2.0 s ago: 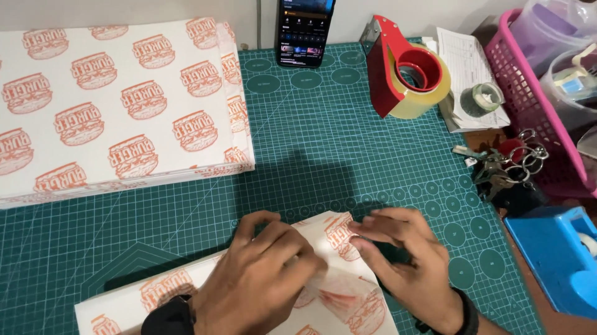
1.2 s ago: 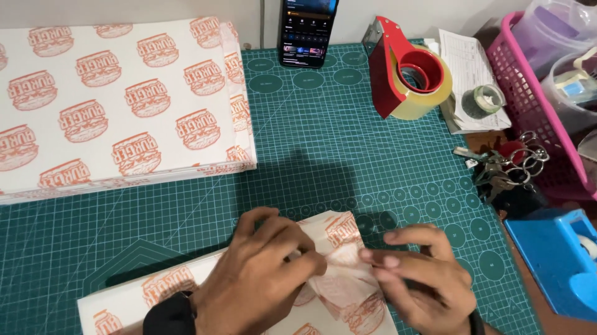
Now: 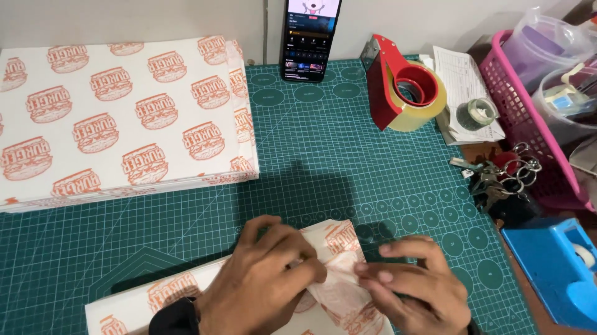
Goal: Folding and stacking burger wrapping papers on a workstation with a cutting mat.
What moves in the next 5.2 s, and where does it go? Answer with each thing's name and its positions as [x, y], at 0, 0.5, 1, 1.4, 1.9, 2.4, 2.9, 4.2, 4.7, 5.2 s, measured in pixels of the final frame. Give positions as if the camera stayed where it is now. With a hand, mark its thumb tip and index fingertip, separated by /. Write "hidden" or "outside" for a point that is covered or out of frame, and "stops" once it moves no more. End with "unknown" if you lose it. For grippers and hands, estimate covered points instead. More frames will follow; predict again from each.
left hand: [315, 277]/[316, 278] [314, 283]/[321, 278] [304, 270]/[316, 278] [303, 265]/[319, 280] [308, 268]/[316, 275] [313, 274]/[318, 276] [306, 267]/[315, 278] [303, 259]/[312, 276] [299, 263]/[322, 263] [293, 267]/[309, 270]
right hand: [364, 279]/[379, 278] [355, 256]/[366, 243] [352, 255]/[359, 237] [364, 262]/[369, 242] [368, 277]/[383, 274] [350, 258]/[362, 243] [355, 253]/[362, 230] [352, 255]/[361, 236] [355, 254]/[364, 234] [359, 257]/[370, 242]

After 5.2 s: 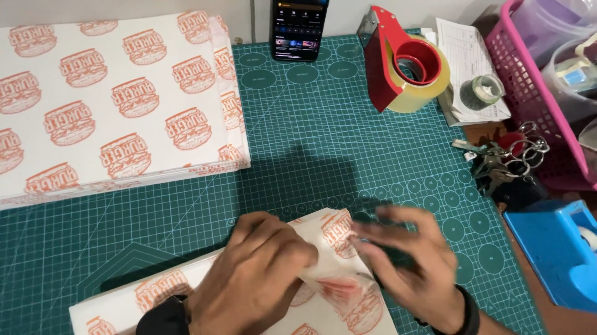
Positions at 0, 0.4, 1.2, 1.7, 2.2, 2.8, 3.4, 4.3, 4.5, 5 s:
left hand: [287, 260]/[304, 264] [305, 257]/[305, 273] [301, 259]/[308, 273] [294, 264]/[315, 255] [303, 259]/[308, 269] [306, 264]/[310, 269] [299, 265]/[307, 273] [303, 255]/[304, 269] [296, 259]/[318, 256] [292, 264]/[317, 255]
right hand: [357, 248]/[368, 232] [382, 270]/[395, 260] [350, 245]/[359, 228] [354, 244]/[365, 224] [369, 253]/[376, 240] [358, 260]/[366, 252] [348, 247]/[355, 231] [376, 272]/[382, 261] [351, 245]/[364, 222] [349, 249]/[358, 223]

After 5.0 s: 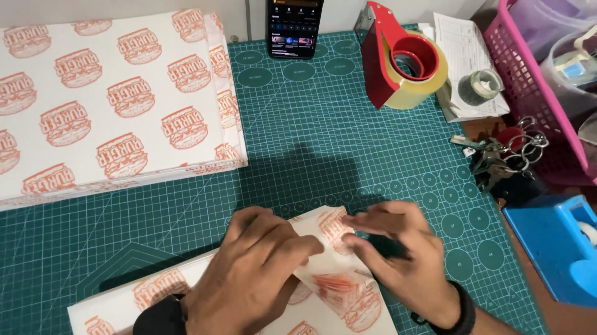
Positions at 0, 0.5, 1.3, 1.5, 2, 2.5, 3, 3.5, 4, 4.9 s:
left hand: [289, 262]/[314, 252] [292, 261]/[307, 258] [303, 271]/[309, 269] [300, 268]/[304, 270] [305, 268]/[310, 270] [291, 255]/[307, 266] [296, 256]/[303, 271] [296, 257]/[304, 271] [302, 261]/[312, 265] [294, 259]/[309, 268]
right hand: [347, 246]/[355, 220] [354, 244]/[365, 223] [346, 248]/[355, 232] [375, 261]/[383, 250] [359, 264]/[367, 250] [347, 243]/[354, 223] [353, 261]/[370, 234] [353, 264]/[373, 239] [345, 252]/[351, 232] [365, 249]/[373, 235]

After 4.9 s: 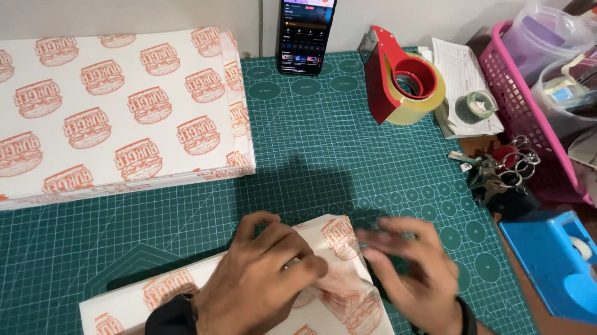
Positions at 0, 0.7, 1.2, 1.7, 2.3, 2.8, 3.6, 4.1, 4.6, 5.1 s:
left hand: [300, 262]/[315, 271] [305, 265]/[314, 271] [315, 271]/[320, 270] [305, 262]/[313, 274] [302, 262]/[313, 274] [299, 259]/[322, 256] [302, 265]/[312, 277] [305, 271]/[313, 275] [303, 265]/[319, 265] [301, 265]/[318, 272]
right hand: [368, 255]/[376, 241] [369, 268]/[370, 268] [355, 271]/[366, 261] [350, 252]/[358, 233] [349, 252]/[358, 232] [351, 250]/[362, 225] [349, 250]/[361, 229] [352, 249]/[361, 230] [354, 249]/[364, 225] [354, 295]/[373, 279]

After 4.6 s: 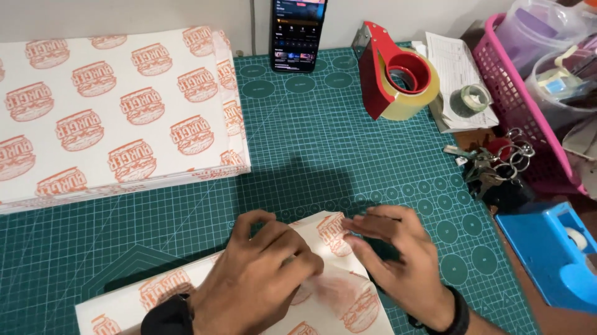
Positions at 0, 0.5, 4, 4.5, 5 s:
batch of burger wrapping papers: [249, 293] [251, 296] [28, 288] stops
stack of burger wrapping papers: hidden hidden [255, 308] [246, 279] [247, 282]
left hand: [299, 261]/[315, 261] [297, 261]/[314, 268] [325, 234]/[332, 228] [312, 241]/[313, 226] [317, 254]/[317, 214]
right hand: [351, 245]/[360, 220] [351, 289]/[368, 274] unknown

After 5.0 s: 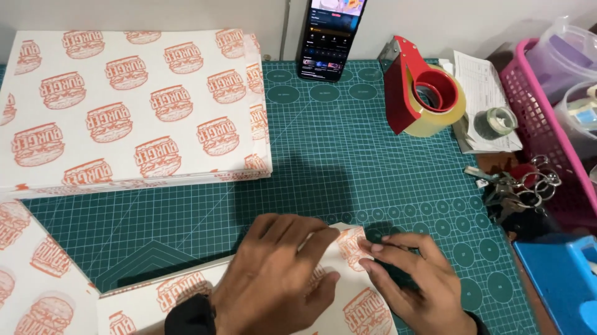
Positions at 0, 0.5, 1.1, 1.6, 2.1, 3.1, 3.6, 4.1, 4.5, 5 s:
stack of burger wrapping papers: [261, 297] [265, 298] [267, 302] [269, 304] [272, 306] [271, 303] stops
left hand: [334, 275]/[338, 234] [317, 273]/[321, 273] [319, 269]/[333, 260] [316, 265]/[335, 276] [317, 267]/[333, 275] [324, 261]/[337, 275] [323, 266]/[334, 278] [319, 262]/[333, 278] [319, 264]/[333, 271] [320, 269]/[339, 263]
right hand: [366, 267]/[377, 249] [373, 257]/[383, 239] [382, 257]/[396, 235] [370, 257]/[381, 239] [377, 265]/[398, 252] [365, 261]/[385, 239] [365, 262]/[384, 239] [367, 260]/[384, 237] [369, 258]/[388, 235] [380, 254]/[397, 237]

